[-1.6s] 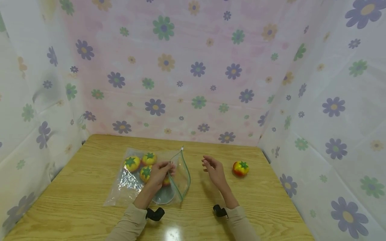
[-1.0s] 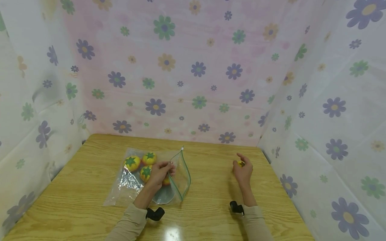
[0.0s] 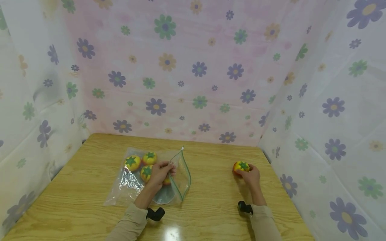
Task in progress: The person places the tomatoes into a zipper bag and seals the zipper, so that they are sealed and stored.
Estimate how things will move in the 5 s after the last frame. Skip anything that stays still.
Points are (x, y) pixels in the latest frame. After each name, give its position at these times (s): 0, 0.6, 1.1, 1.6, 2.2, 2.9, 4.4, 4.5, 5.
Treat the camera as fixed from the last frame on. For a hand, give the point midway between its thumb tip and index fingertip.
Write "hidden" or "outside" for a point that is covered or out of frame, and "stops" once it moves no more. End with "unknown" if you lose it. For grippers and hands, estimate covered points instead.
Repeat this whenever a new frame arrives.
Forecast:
yellow-red tomato with green top: (241, 169) (240, 169) (234, 172) (226, 176) (208, 181) (188, 179) (178, 176) stops
right hand: (248, 168) (246, 169) (239, 171) (230, 175) (212, 180) (193, 178) (181, 176) stops

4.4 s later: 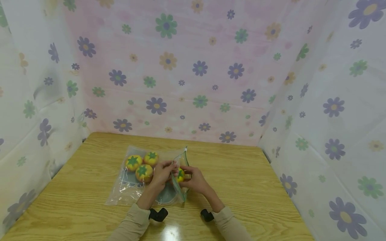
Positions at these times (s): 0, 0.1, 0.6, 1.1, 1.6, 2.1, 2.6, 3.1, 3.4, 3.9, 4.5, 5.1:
clear zipper bag with green seal: (152, 177) (152, 177) (152, 177) (152, 176) (151, 176) (151, 176) (152, 176) (152, 177) (154, 177) (155, 178) (162, 176) (166, 171)
yellow-red tomato with green top: (179, 175) (178, 175) (177, 175) (174, 176) (170, 177) (169, 181) (169, 181) (169, 181) (169, 181) (169, 181) (174, 186) (177, 182)
left hand: (180, 163) (180, 163) (179, 162) (180, 162) (179, 162) (179, 162) (180, 163) (182, 165) (184, 167) (187, 170) (177, 137) (173, 135)
right hand: (182, 175) (182, 176) (181, 175) (180, 175) (179, 175) (180, 173) (191, 167) (195, 158) (190, 156) (188, 155) (187, 145) (186, 147)

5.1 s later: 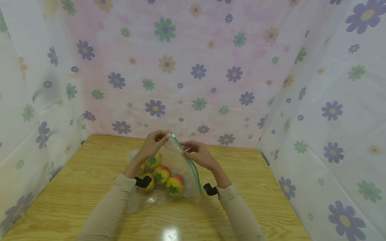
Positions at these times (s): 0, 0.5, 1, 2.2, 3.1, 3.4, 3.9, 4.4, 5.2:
clear zipper bag with green seal: (164, 174) (156, 170) (162, 166) (179, 156) (179, 154) (180, 155) stops
yellow-red tomato with green top: (175, 185) (170, 179) (178, 171) (196, 165) (197, 166) (198, 166) (198, 167) (198, 167) (200, 169)
left hand: (172, 137) (160, 135) (154, 132) (152, 126) (151, 127) (154, 127) stops
right hand: (184, 150) (187, 171) (199, 159) (215, 126) (206, 122) (186, 122) (164, 125) (159, 128) (165, 128)

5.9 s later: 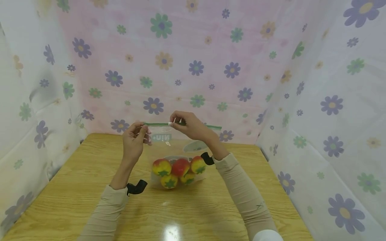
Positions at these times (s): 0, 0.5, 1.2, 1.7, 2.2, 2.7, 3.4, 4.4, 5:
left hand: (150, 126) (150, 126) (147, 126) (144, 125) (141, 125) (142, 124) (147, 125) (150, 137) (157, 135)
right hand: (174, 125) (181, 125) (193, 125) (202, 125) (210, 122) (214, 117) (218, 126) (211, 136) (209, 135)

